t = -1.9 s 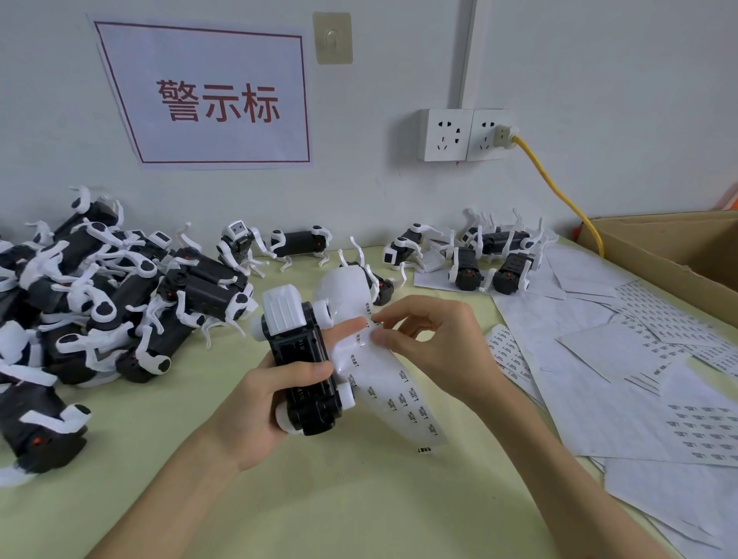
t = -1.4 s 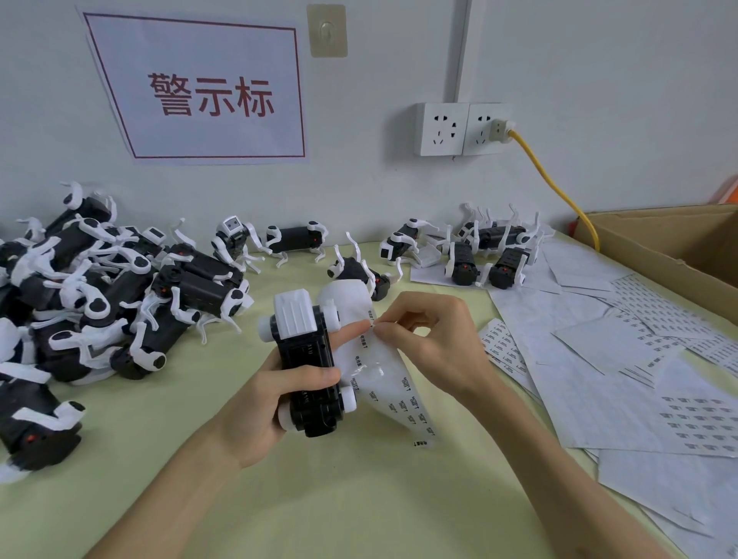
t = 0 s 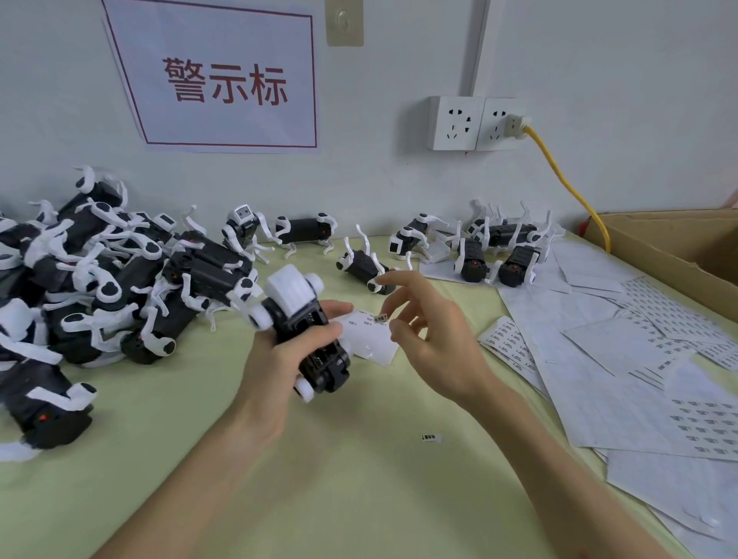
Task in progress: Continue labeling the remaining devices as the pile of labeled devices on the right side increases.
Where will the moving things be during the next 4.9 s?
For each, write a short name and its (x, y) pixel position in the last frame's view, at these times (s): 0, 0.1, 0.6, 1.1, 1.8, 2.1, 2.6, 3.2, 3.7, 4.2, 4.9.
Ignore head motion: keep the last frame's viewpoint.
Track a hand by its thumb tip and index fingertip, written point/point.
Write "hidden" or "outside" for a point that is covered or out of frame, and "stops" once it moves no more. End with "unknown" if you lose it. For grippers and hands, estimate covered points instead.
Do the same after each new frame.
black and white robot dog toy: (308, 335) (322, 344) (325, 348) (324, 349) (355, 370) (330, 350) (311, 311) (376, 294) (346, 354) (334, 337) (344, 339)
left hand: (336, 328)/(345, 309) (354, 340)/(362, 314) (352, 341)/(368, 320) (356, 352)/(365, 330) (384, 389)/(395, 336) (365, 352)/(367, 332) (294, 292)/(344, 306) (290, 309)/(318, 315) (349, 316)/(373, 340) (323, 306)/(362, 315) (339, 311)/(375, 308)
right hand: (401, 324)/(376, 285) (396, 327)/(372, 287) (391, 327)/(369, 290) (384, 305)/(371, 314) (383, 312)/(382, 319) (386, 306)/(386, 308) (335, 356)/(366, 273) (424, 272)/(413, 263) (379, 302)/(376, 279) (399, 292)/(396, 290) (366, 315)/(369, 326)

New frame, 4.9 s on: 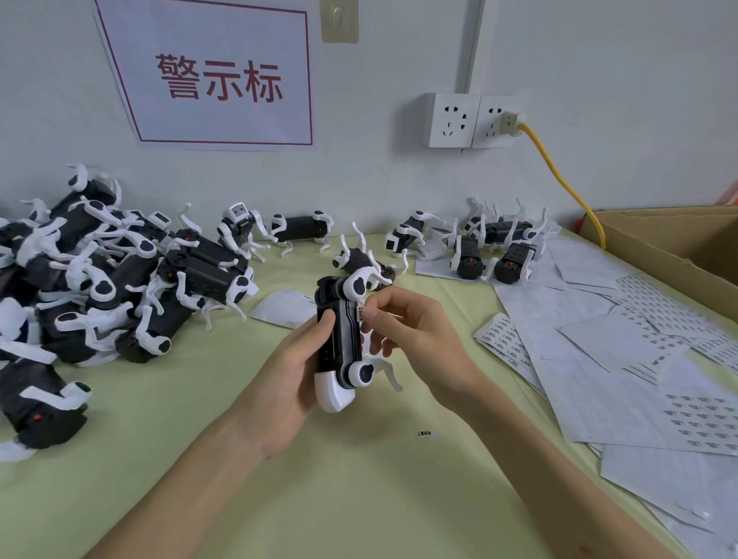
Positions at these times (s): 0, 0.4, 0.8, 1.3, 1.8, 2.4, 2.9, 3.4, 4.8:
black and white robot dog toy: (340, 337) (339, 337) (340, 337) (340, 339) (340, 339) (338, 339) (337, 340) (338, 335) (344, 374)
left hand: (334, 308)/(370, 305) (336, 306)/(371, 303) (337, 309)/(368, 306) (336, 316)/(364, 309) (340, 319)/(360, 308) (342, 323)/(358, 308) (346, 325)/(358, 305) (325, 307)/(363, 314) (359, 337)/(377, 369)
right hand: (362, 313)/(364, 323) (363, 312)/(366, 323) (364, 310)/(364, 322) (362, 310)/(364, 323) (361, 310)/(363, 321) (361, 311)/(363, 323) (359, 315)/(367, 330) (352, 307)/(371, 335) (388, 348)/(361, 323)

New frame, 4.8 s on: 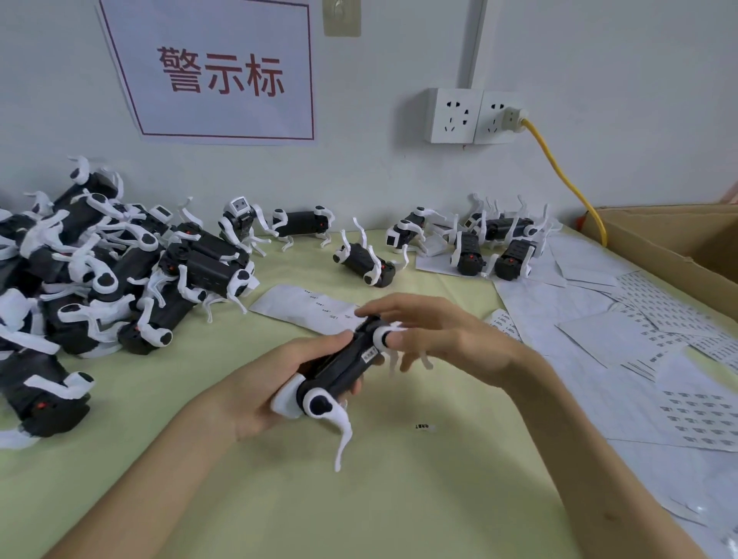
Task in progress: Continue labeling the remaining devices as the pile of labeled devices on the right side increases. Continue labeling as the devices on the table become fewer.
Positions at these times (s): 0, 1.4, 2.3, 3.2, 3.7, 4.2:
black and white robot dog toy: (211, 272) (205, 270) (339, 286) (393, 258) (481, 235) (481, 235)
left hand: (358, 331)/(375, 362) (299, 344)/(305, 332) (299, 289)/(347, 305) (294, 298)/(304, 296) (327, 344)/(333, 328) (323, 341)/(325, 312)
right hand: (386, 341)/(360, 317) (207, 309)/(232, 269) (328, 310)/(325, 296) (422, 263)/(425, 259) (375, 269)/(388, 244) (394, 248)/(388, 260)

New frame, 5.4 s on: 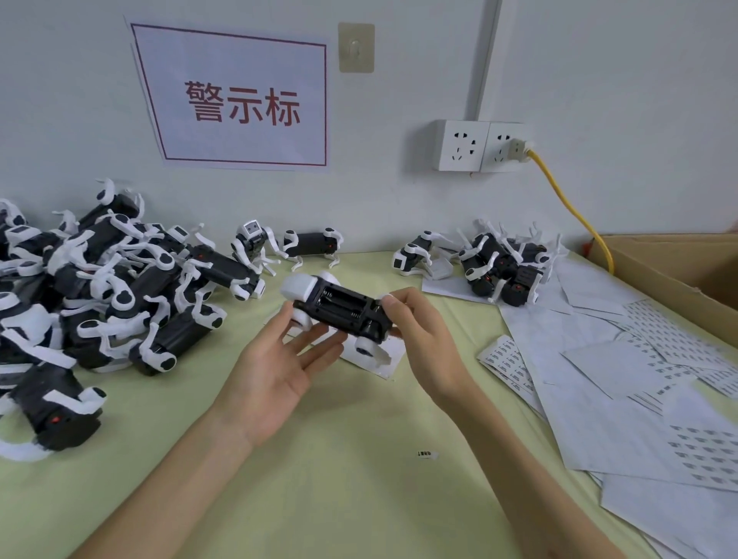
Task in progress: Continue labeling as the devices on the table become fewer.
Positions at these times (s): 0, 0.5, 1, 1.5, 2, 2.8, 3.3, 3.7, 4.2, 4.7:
white sticker sheet: (362, 352) (362, 352) (352, 340) (352, 323) (339, 321) (334, 319) (342, 324) (356, 343) stops
black and white robot dog toy: (340, 311) (341, 302) (283, 330) (290, 345) (286, 336) (310, 348) (312, 352) stops
left hand: (295, 302)/(317, 313) (323, 308)/(357, 316) (284, 305)/(317, 316) (300, 319)/(314, 322) (303, 314)/(335, 308) (326, 338)/(346, 314) (326, 344)/(351, 320) (326, 342)/(353, 320) (326, 345)/(354, 325) (330, 338)/(353, 328)
right hand: (384, 298)/(379, 316) (384, 295)/(373, 318) (374, 359)/(383, 315) (394, 348)/(378, 314) (373, 317)/(367, 301) (367, 319)/(368, 303) (363, 326)/(367, 322) (363, 329)/(369, 324) (361, 327)/(363, 328) (389, 311)/(384, 308)

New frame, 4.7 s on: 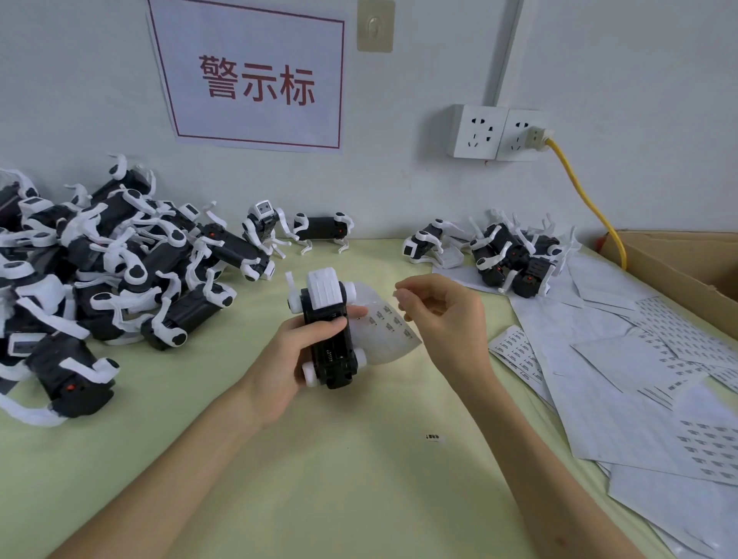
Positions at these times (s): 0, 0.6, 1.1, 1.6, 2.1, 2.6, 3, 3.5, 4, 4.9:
white sticker sheet: (374, 325) (330, 290) stops
black and white robot dog toy: (329, 332) (322, 329) (321, 329) (315, 322) (319, 323) (314, 302) (368, 255) (349, 332) (335, 321) (344, 331)
left hand: (342, 319)/(364, 310) (337, 308)/(357, 319) (335, 308)/(357, 318) (319, 301)/(347, 311) (324, 295)/(351, 308) (300, 282)/(356, 294) (312, 328)/(327, 316) (352, 326)/(371, 329) (339, 297)/(361, 322) (334, 316)/(355, 315)
right hand: (400, 295)/(397, 291) (385, 311)/(381, 285) (389, 310)/(383, 283) (373, 303)/(365, 310) (374, 307)/(374, 313) (330, 340)/(375, 264) (408, 275)/(418, 264) (388, 290)/(377, 274) (377, 300)/(375, 311) (366, 308)/(366, 321)

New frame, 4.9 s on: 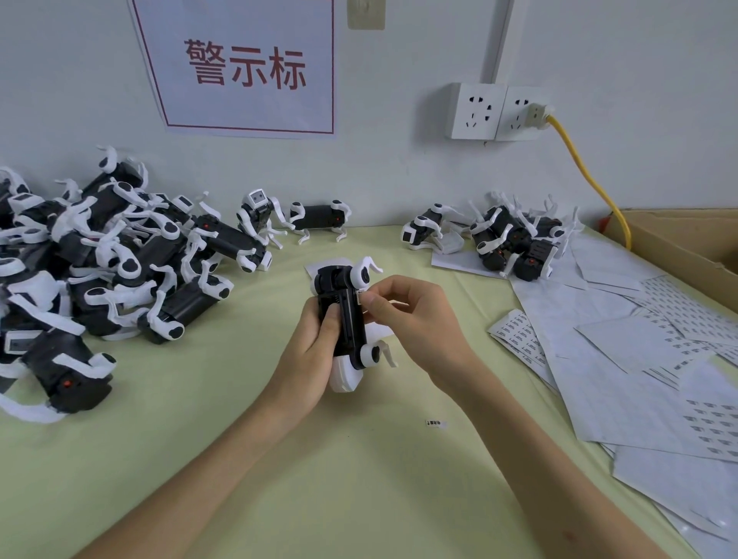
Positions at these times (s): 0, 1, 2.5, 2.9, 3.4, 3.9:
left hand: (332, 305)/(352, 303) (335, 308)/(349, 310) (335, 300)/(368, 305) (337, 298)/(375, 313) (335, 299)/(373, 301) (338, 298)/(373, 304)

